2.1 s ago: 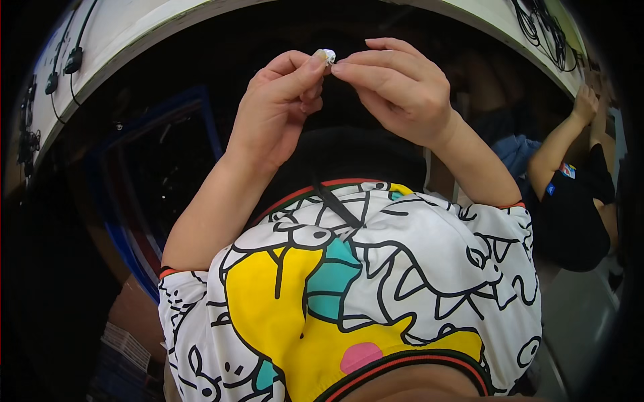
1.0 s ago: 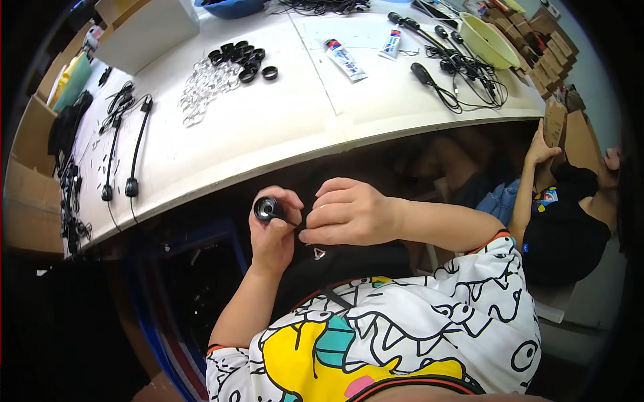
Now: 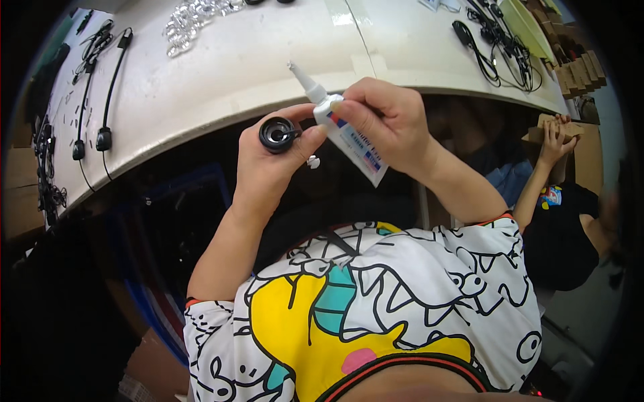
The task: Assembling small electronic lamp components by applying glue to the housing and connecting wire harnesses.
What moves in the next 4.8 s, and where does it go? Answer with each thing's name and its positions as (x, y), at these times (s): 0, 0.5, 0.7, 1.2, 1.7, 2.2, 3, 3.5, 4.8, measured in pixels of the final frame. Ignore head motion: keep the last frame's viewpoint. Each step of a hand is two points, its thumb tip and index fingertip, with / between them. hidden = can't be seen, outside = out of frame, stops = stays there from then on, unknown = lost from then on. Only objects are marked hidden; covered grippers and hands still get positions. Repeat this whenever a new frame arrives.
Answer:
black gooseneck lamp: (278, 135) (295, 161) (298, 161) (298, 159) (305, 158) (311, 175) (303, 154) (293, 137) (312, 151)
large white glue tube: (347, 136) (355, 177) (357, 177) (352, 177) (396, 202) (387, 225) (391, 19) (389, 6) (389, 6)
left hand: (325, 132)/(318, 111) (338, 165)/(330, 144) (341, 166)/(332, 148) (340, 163)/(333, 148) (340, 174)/(337, 155) (344, 187)/(339, 167) (299, 166)/(307, 105) (305, 148)/(307, 111) (347, 198)/(335, 134)
right hand: (340, 109)/(343, 110) (335, 161)/(351, 149) (337, 161)/(354, 154) (335, 158)/(355, 155) (394, 147)/(377, 170) (361, 159)/(366, 188) outside/(378, 10) (385, 111)/(395, 117) (320, 196)/(313, 190)

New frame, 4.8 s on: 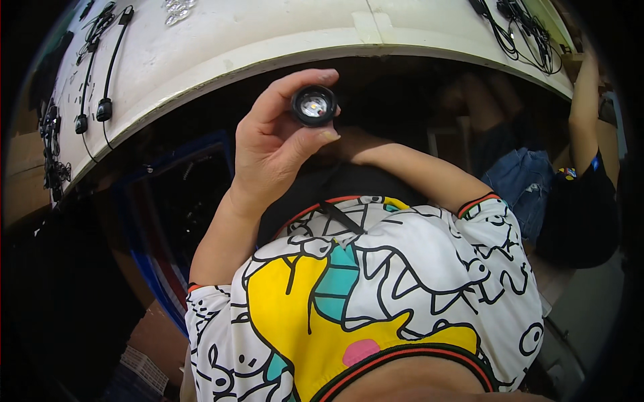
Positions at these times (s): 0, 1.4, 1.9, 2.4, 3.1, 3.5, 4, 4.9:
black gooseneck lamp: (314, 107) (250, 76) (280, 80) (289, 83) (276, 93) (298, 84) (333, 95) (334, 103)
clear round lens: hidden (279, 19) (279, 64) (291, 72) (280, 83) (304, 75) hidden hidden
black retaining ring: outside outside hidden hidden outside outside (345, 81) (350, 97)
left hand: (340, 136)/(328, 73) (235, 91)/(273, 63) (271, 87)/(298, 76) (287, 90)/(303, 88) (274, 103)/(296, 81) (299, 94)/(311, 76) (335, 113)/(341, 90) (343, 121)/(343, 94)
right hand: (326, 158)/(319, 153) (288, 20)/(290, 3) (296, 66)/(277, 52) (311, 79)/(284, 56) outside outside (360, 104)/(337, 69) (374, 106)/(345, 76)

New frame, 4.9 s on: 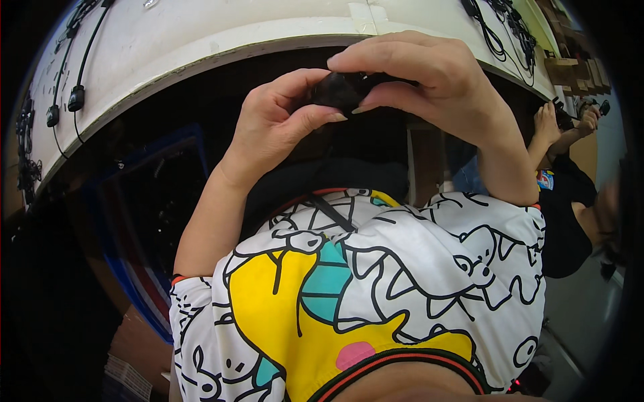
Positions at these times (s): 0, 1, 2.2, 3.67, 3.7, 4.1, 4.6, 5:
black gooseneck lamp: (328, 93) (338, 98) (336, 93) (245, 30) (228, 27) (169, 67) (276, 99) hidden
black retaining ring: (348, 87) (355, 92) (351, 88) (238, 2) (217, 1) (191, 10) (153, 27) hidden
left hand: (336, 114)/(338, 84) (345, 121)/(348, 95) (340, 114)/(344, 91) (253, 45)/(281, 25) (214, 33)/(256, 8) unknown
right hand: (374, 99)/(349, 64) (377, 114)/(347, 73) (370, 107)/(347, 67) (340, 85)/(327, 67) (335, 95)/(319, 76) (330, 151)/(322, 144) (359, 125)/(347, 85) unknown

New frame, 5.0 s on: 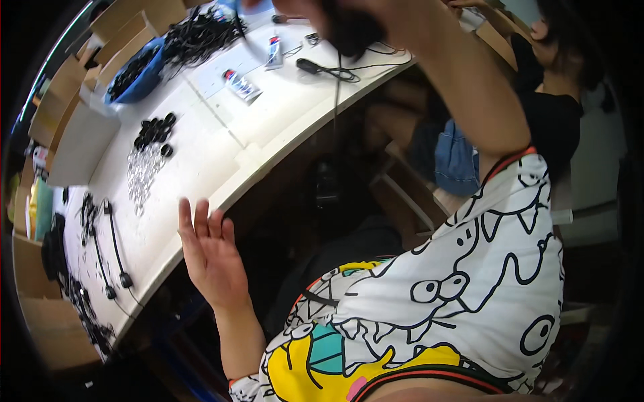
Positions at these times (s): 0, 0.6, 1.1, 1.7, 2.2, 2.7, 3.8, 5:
black gooseneck lamp: (347, 28) (298, 25) (298, 25) hidden hidden hidden hidden hidden
black gooseneck lamp: (115, 244) (115, 244) (107, 247) (100, 270) (217, 220) (208, 257) (230, 257) (251, 249)
left hand: (180, 235)/(185, 200) (211, 232)/(198, 214) (116, 269)/(117, 275) (115, 328)/(117, 316) (151, 311)/(164, 279) (128, 306)/(124, 265) (238, 262)/(228, 237) (238, 263)/(240, 260)
right hand: outside/(263, 1) outside (264, 60)/(259, 51) (118, 228)/(66, 219) (262, 219)/(268, 215) (293, 242)/(287, 238) (224, 252)/(210, 243) (255, 244)/(254, 236)

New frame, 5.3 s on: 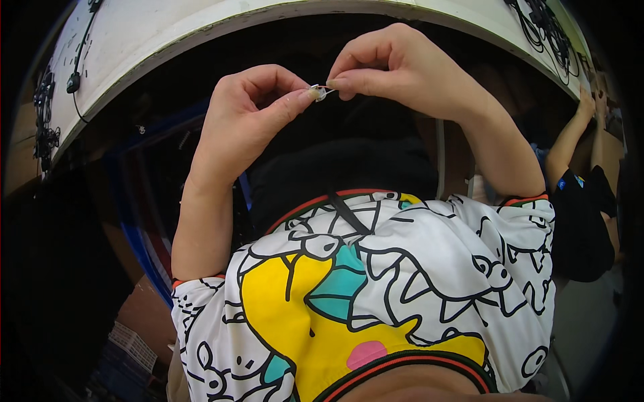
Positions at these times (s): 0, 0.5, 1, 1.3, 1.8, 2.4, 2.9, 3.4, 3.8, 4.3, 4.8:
black gooseneck lamp: (324, 91) (329, 88) (346, 81) (345, 76) (359, 72) (348, 74) (269, 33) (271, 28) (309, 27) (329, 61) (329, 60)
large white glue tube: outside outside outside outside outside outside outside outside (393, 54) (394, 86) (394, 88)
left hand: (309, 99)/(307, 97) (317, 93)/(322, 90) (333, 82)/(334, 81) (331, 76)/(333, 78) (341, 69)/(349, 71) (354, 96)/(357, 74) (305, 30)/(298, 28) (316, 35)/(306, 23) (367, 37)/(359, 20) (378, 76)/(373, 58) (377, 77)/(368, 66)
right hand: (343, 86)/(340, 87) (342, 84)/(340, 90) (363, 81)/(353, 75) (368, 79)/(364, 67) (377, 82)/(374, 69) (385, 40)/(378, 30) (388, 47)/(366, 48) outside (385, 25)/(386, 24) (375, 67)/(395, 70) (376, 66)/(397, 76)

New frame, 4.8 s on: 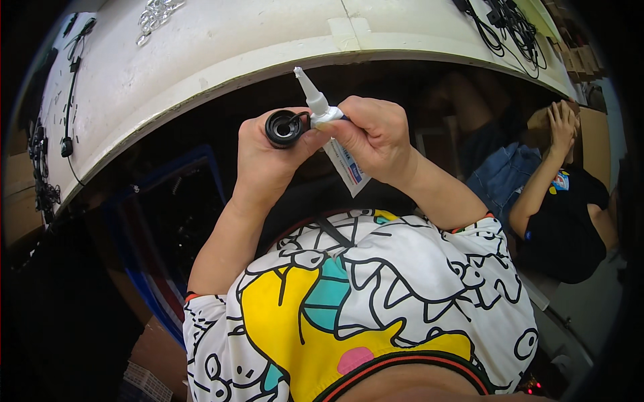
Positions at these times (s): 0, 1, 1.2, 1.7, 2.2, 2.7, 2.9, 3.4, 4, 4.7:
black gooseneck lamp: (284, 128) (285, 131) (288, 141) (285, 146) (285, 135) (295, 127) (278, 122) (312, 159) (268, 114) (269, 126)
large white glue tube: (340, 151) (409, 159) (401, 178) (376, 186) (371, 177) (387, 148) (399, 130) outside outside outside
left hand: (329, 136)/(320, 126) (325, 146)/(322, 128) (328, 152)/(323, 134) (319, 156)/(318, 139) (318, 144)/(317, 132) (332, 141)/(325, 132) (317, 131)/(311, 110) (316, 180)/(332, 134) (252, 161)/(240, 88) (259, 173)/(250, 106)
right hand: (327, 126)/(348, 129) (393, 112)/(363, 133) (366, 133)/(366, 165) (333, 149)/(334, 154) (324, 143)/(339, 165) (347, 119)/(370, 146) (362, 95)/(370, 120) outside (298, 190)/(283, 162) (308, 177)/(309, 172)

